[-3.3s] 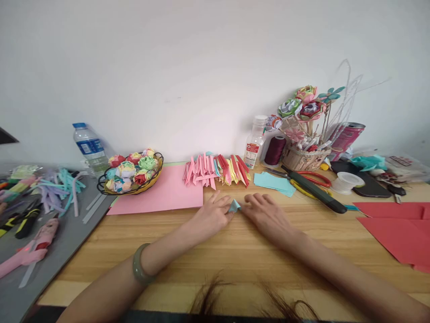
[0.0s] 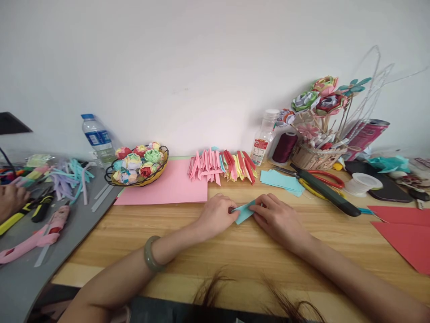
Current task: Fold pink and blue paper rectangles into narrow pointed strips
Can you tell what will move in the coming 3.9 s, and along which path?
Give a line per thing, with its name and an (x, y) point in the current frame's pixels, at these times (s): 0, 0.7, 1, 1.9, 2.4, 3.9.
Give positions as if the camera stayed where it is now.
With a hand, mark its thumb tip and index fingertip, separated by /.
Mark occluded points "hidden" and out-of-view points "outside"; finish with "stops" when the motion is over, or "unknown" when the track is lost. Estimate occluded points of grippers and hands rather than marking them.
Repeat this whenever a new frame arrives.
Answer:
light blue folded paper piece: (245, 212) (245, 213) (244, 210) (243, 214) (244, 212) (255, 230)
left hand: (236, 210)/(237, 216) (232, 216)/(237, 218) (232, 215)/(237, 217) (234, 214)/(237, 211) (238, 218)/(237, 221) (245, 215)/(243, 215)
right hand: (257, 210)/(251, 211) (248, 219)/(245, 223) (249, 216)/(250, 222) (254, 225)/(243, 226) (252, 224)/(240, 224) (256, 211)/(251, 210)

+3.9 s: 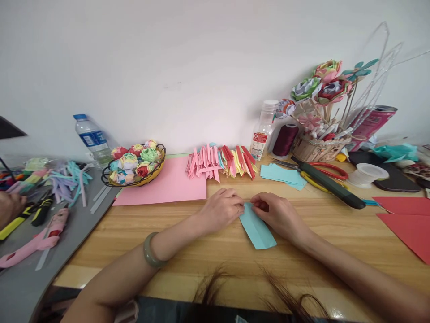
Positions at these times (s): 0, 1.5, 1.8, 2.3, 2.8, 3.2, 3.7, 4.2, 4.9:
light blue folded paper piece: (256, 226) (256, 229) (251, 231) (251, 229) (251, 206) (251, 204) (250, 204) (249, 203) (254, 223)
left hand: (245, 211)/(243, 211) (247, 212)/(243, 211) (248, 215)/(243, 214) (247, 216)/(245, 214) (243, 210)/(243, 207) (248, 220)/(244, 219) (244, 224)/(240, 224) (244, 222)/(240, 224) (241, 214)/(239, 211)
right hand: (257, 207)/(252, 206) (256, 210)/(245, 208) (263, 213)/(248, 214) (276, 221)/(267, 230) (258, 214)/(253, 219) (260, 215)/(256, 221) (257, 213)/(258, 218) (256, 212)/(258, 217) (260, 227)/(247, 226)

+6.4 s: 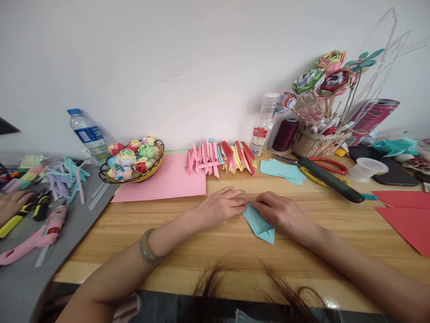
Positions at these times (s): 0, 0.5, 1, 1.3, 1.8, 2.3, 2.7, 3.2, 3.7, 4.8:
light blue folded paper piece: (259, 223) (258, 223) (257, 207) (253, 204) (253, 200) stops
left hand: (236, 209)/(248, 208) (237, 210)/(248, 209) (239, 210)/(240, 208) (243, 212)/(238, 212) (243, 206)/(238, 209) (245, 210)/(241, 208) (243, 204)/(242, 208) (242, 204)/(240, 207) (241, 204)/(239, 207) (238, 209)/(238, 214)
right hand: (259, 208)/(250, 207) (259, 210)/(248, 208) (280, 202)/(269, 204) (271, 209)/(268, 209) (269, 208)/(267, 205) (266, 202)/(267, 208) (264, 201)/(267, 205) (265, 200)/(268, 205) (263, 200)/(270, 205) (267, 200)/(266, 197)

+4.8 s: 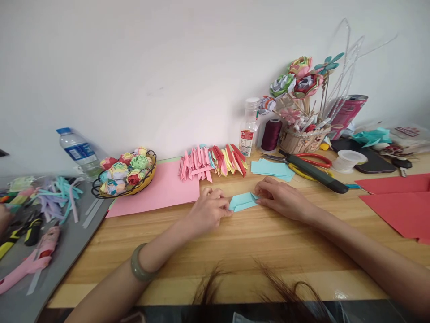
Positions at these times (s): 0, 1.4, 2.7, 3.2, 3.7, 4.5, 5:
left hand: (232, 212)/(233, 216) (247, 223)/(244, 217) (230, 208)/(233, 200) (230, 202)/(232, 206) (231, 202)/(229, 205) (233, 207)/(239, 202) (236, 220)/(242, 211)
right hand: (259, 199)/(258, 196) (247, 209)/(238, 202) (257, 201)/(250, 201) (254, 198)/(254, 205) (252, 198)/(255, 204) (253, 204)/(243, 202) (250, 204)/(244, 204)

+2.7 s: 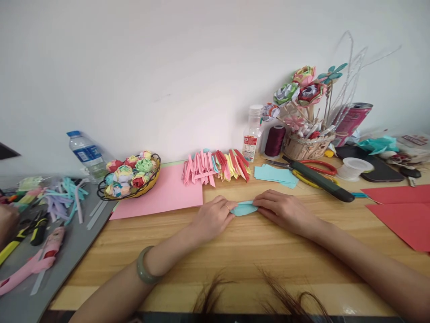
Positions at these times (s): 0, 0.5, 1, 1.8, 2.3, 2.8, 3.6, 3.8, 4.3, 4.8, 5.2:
light blue folded paper piece: (244, 208) (244, 206) (244, 206) (244, 207) (245, 213) (247, 212) (246, 213) stops
left hand: (233, 214)/(236, 206) (233, 208)/(235, 212) (234, 207)/(232, 211) (236, 213)/(242, 208) (239, 226)/(245, 217) (238, 226)/(243, 217) (235, 233)/(242, 218) (236, 232)/(242, 218) (236, 227)/(231, 227) (241, 226)/(235, 224) (235, 214)/(236, 219)
right hand: (260, 207)/(254, 207) (257, 205)/(257, 211) (256, 204)/(259, 210) (256, 210)/(247, 208) (254, 211)/(248, 211) (253, 208)/(256, 212) (254, 207)/(253, 209) (256, 213)/(243, 211) (256, 220)/(252, 220) (256, 220)/(255, 222) (253, 211)/(253, 216)

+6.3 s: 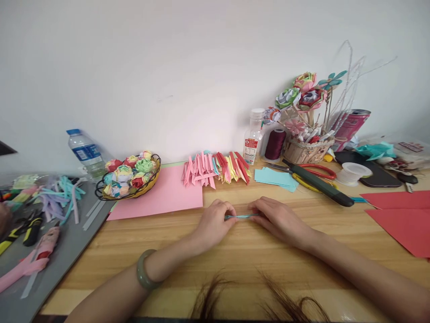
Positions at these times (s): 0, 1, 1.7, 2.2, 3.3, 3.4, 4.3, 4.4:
light blue folded paper piece: (243, 217) (246, 216) (244, 220) (243, 224) (249, 217) (249, 216) (247, 208) (246, 205)
left hand: (234, 218)/(234, 217) (240, 217)/(247, 218) (239, 219)/(244, 223) (242, 226)/(242, 228) (238, 218)/(237, 219) (238, 218)/(237, 219) (227, 209)/(233, 208) (226, 208)/(233, 208)
right hand: (252, 215)/(250, 215) (256, 217)/(246, 218) (249, 219)/(252, 226) (251, 224)/(254, 230) (256, 217)/(260, 224) (258, 217)/(258, 223) (261, 209)/(258, 210) (263, 207)/(255, 208)

